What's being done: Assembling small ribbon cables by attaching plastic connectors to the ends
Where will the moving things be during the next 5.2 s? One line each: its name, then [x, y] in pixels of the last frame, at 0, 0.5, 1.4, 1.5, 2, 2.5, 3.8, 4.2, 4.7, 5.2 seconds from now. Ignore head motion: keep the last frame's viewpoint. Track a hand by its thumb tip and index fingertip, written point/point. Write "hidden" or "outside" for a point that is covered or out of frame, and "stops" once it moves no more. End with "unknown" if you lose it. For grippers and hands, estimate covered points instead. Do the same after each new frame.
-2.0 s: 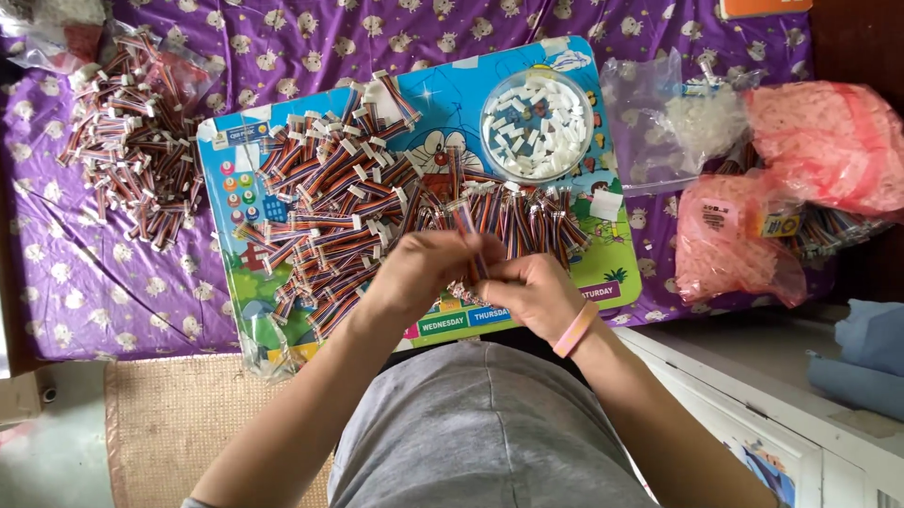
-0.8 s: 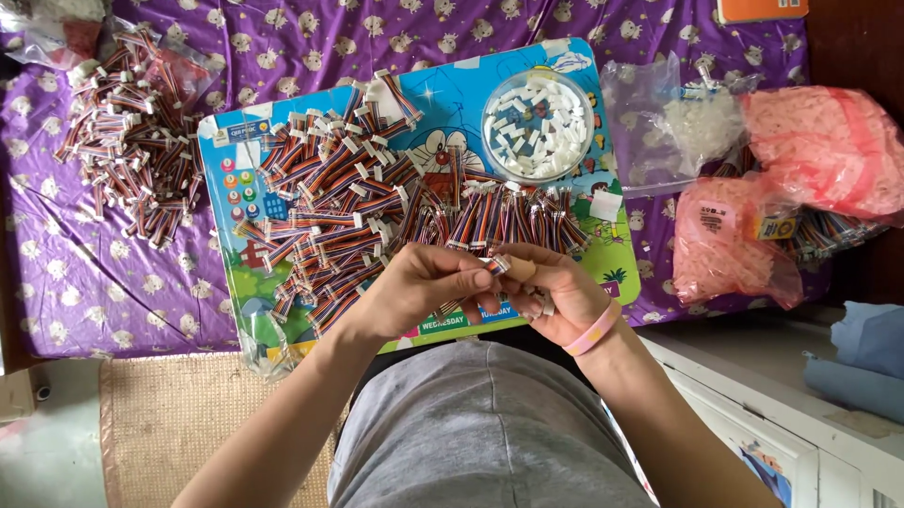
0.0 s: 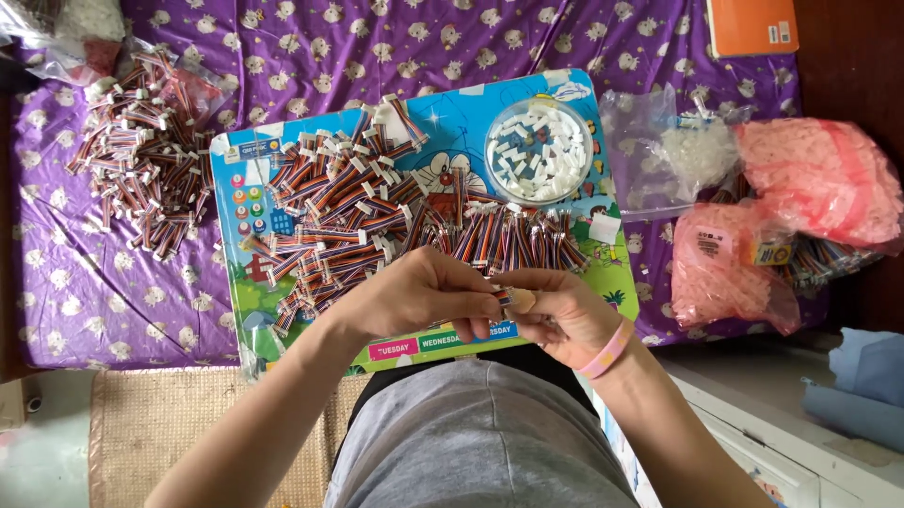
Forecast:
multicolored ribbon cable: [460, 313] [440, 312] [436, 312] [436, 312] [437, 312] [446, 313] [460, 303] [473, 300] [456, 283] [478, 284]
handful of white plastic connectors: [551, 322] [557, 320] [555, 322] [555, 323] [553, 330] [543, 297] hidden [528, 293] [523, 294] hidden
left hand: [494, 307]/[500, 319] [486, 311]/[488, 320] [486, 311]/[488, 317] [485, 315]/[485, 318] [486, 313]/[485, 315] [481, 306]/[487, 313] [477, 281]/[480, 300] [478, 284]/[481, 299] [488, 287]/[484, 292] [475, 283]/[465, 287]
right hand: [511, 299]/[492, 281] [516, 302]/[497, 278] [508, 301]/[495, 279] [508, 304]/[496, 282] [507, 304]/[495, 287] [502, 301]/[500, 289] [493, 294]/[487, 280] [491, 298]/[491, 286] [487, 298]/[486, 287] [490, 291]/[486, 281]

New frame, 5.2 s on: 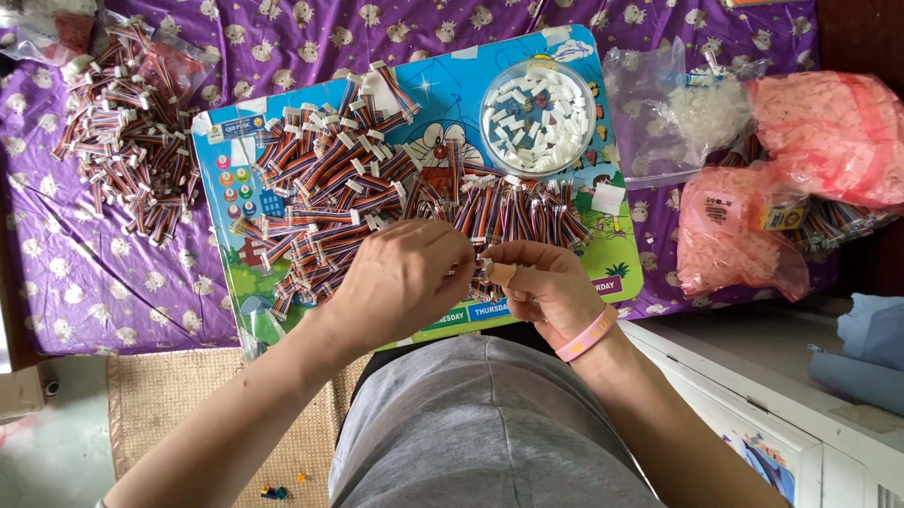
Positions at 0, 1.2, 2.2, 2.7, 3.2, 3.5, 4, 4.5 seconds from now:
multicolored ribbon cable: [473, 264] [480, 270] [475, 271] [455, 266] [470, 272] [470, 273] [460, 267] [461, 262]
left hand: [470, 264]/[459, 268] [473, 257]/[460, 273] [478, 264]/[471, 269] [482, 260]/[483, 269] [468, 277]/[447, 284] [466, 278]/[451, 285] [470, 272]/[458, 283] [464, 271]/[459, 284]

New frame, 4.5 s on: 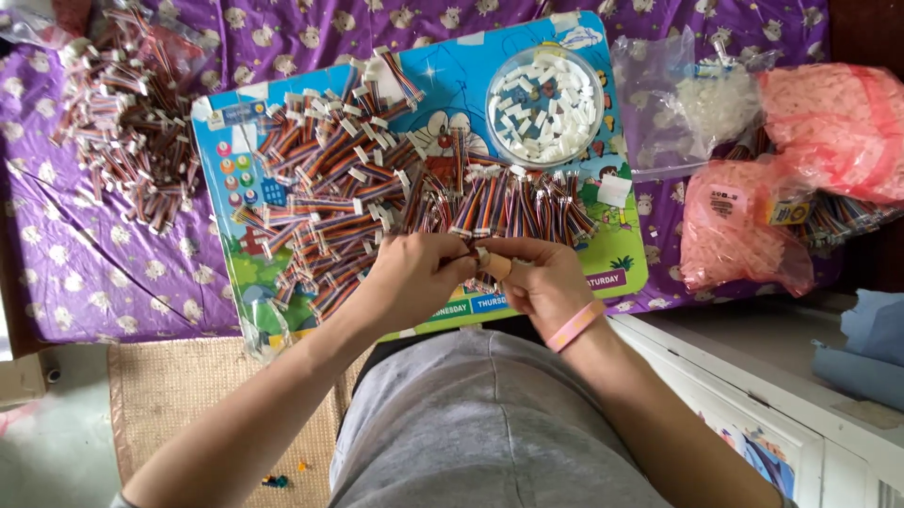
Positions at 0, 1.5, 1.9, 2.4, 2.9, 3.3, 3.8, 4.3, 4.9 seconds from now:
multicolored ribbon cable: hidden [489, 228] [485, 287] [488, 248] [470, 287] [471, 288] [443, 299] [446, 303] [480, 292]
handful of white plastic connectors: hidden hidden hidden [543, 264] [529, 294] [550, 300] [562, 302] [563, 307] [551, 282]
small white plastic connector: hidden hidden hidden hidden [500, 248] [511, 259] [505, 281] [508, 285] [504, 289]
left hand: [469, 263]/[464, 277] [512, 213]/[518, 243] [529, 271]/[533, 291] [494, 257]/[501, 262] [507, 274]/[518, 281] [516, 280]/[527, 287] [486, 301]/[492, 305] [487, 309]/[493, 310] [485, 305]/[492, 314]
right hand: [484, 260]/[483, 248] [496, 271]/[500, 292] [500, 240]/[495, 239] [532, 218]/[514, 212] [494, 243]/[483, 238] [516, 273]/[498, 260] [517, 282]/[501, 267] [520, 286]/[503, 271] [508, 289]/[497, 272]

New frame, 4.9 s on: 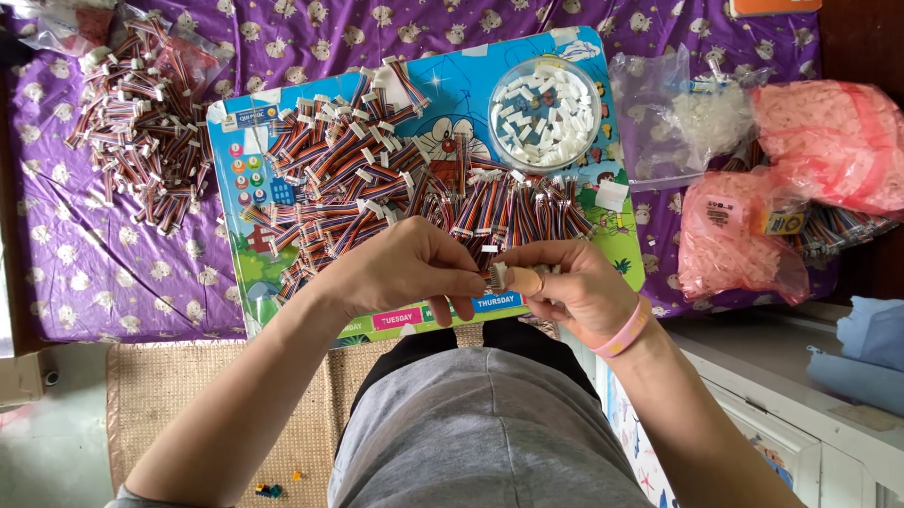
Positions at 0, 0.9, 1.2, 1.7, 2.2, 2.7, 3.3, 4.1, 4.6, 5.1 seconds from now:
multicolored ribbon cable: [477, 278] [477, 270] [478, 268] [480, 270] [479, 274] [479, 252] [476, 254] hidden hidden hidden
small white plastic connector: [500, 275] [491, 269] [492, 265] [494, 267] [490, 274] [505, 251] [499, 257] hidden hidden hidden
left hand: [481, 288]/[488, 298] [484, 280]/[485, 293] [479, 271]/[486, 292] [474, 275]/[479, 294] [473, 274]/[478, 292] [476, 265]/[465, 263] [472, 268]/[462, 271] [360, 210]/[355, 208] [482, 234]/[467, 236] [499, 249]/[500, 263]
right hand: [504, 277]/[494, 261] [488, 270]/[490, 262] [493, 269]/[494, 259] [490, 270]/[493, 261] [481, 272]/[487, 264] [500, 256]/[500, 250] [495, 264]/[494, 252] [536, 245]/[540, 257] [505, 250]/[506, 251] [479, 268]/[480, 263]

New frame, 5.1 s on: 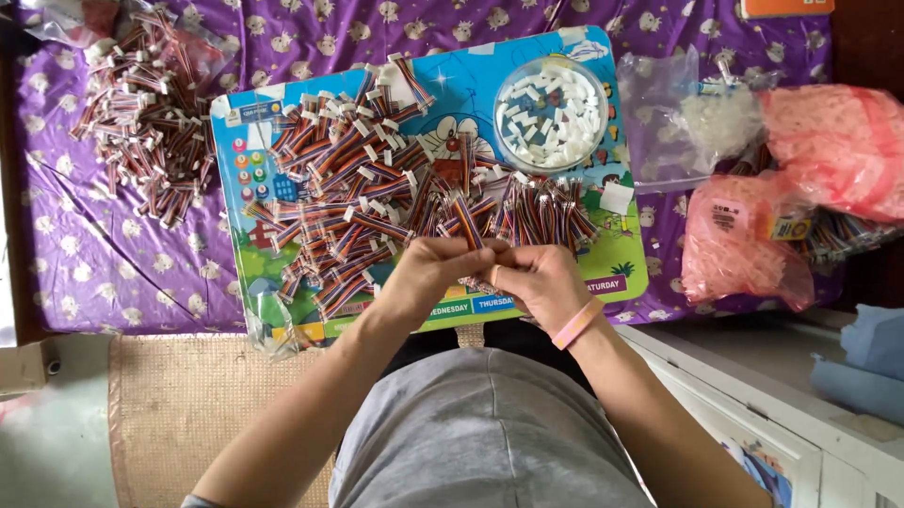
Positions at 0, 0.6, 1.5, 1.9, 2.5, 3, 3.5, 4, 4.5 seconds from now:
multicolored ribbon cable: [470, 233] [483, 289] [460, 293] [459, 294] [453, 317] [432, 302] stops
handful of white plastic connectors: hidden hidden [529, 276] [541, 294] [554, 300] [567, 306] [566, 309] [566, 312] [563, 316]
small white plastic connector: hidden hidden [489, 259] [493, 266] [507, 303] [501, 278] [497, 280] stops
left hand: [498, 251]/[499, 265] [511, 280]/[511, 295] [486, 274]/[496, 276] [487, 286]/[495, 289] [491, 321]/[497, 325] [481, 302]/[487, 304] stops
right hand: [477, 269]/[479, 265] [483, 246]/[479, 250] [509, 254]/[488, 232] [505, 271]/[490, 257] [481, 274]/[459, 263] [508, 282]/[495, 262] [502, 290]/[492, 266] stops

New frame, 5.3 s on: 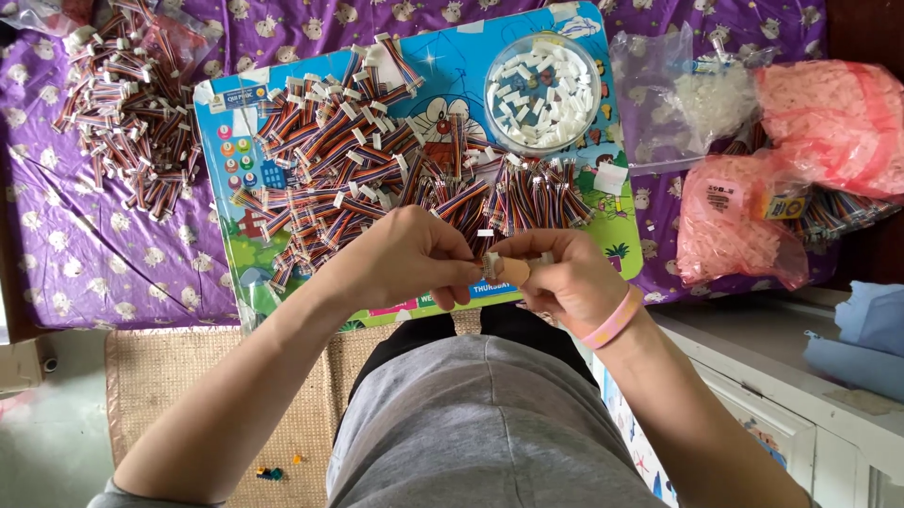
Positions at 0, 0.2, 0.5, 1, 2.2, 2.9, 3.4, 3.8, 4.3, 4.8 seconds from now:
multicolored ribbon cable: hidden hidden hidden hidden hidden hidden [467, 201] [456, 244] [466, 232] [476, 281]
left hand: [473, 275]/[477, 286] [476, 273]/[482, 284] [484, 270]/[494, 285] [467, 258]/[475, 270] [470, 253]/[462, 269] [459, 209]/[441, 208] [484, 221]/[485, 235] [469, 205]/[483, 222] [467, 235]/[479, 242] [494, 278]/[498, 288]
right hand: [503, 279]/[491, 257] [489, 267]/[490, 254] [497, 257]/[497, 241] [483, 258]/[484, 249] [480, 266]/[480, 256] [507, 220]/[495, 229] [468, 240]/[465, 245] [499, 256]/[494, 267] [513, 236]/[484, 218] [481, 236]/[475, 241]

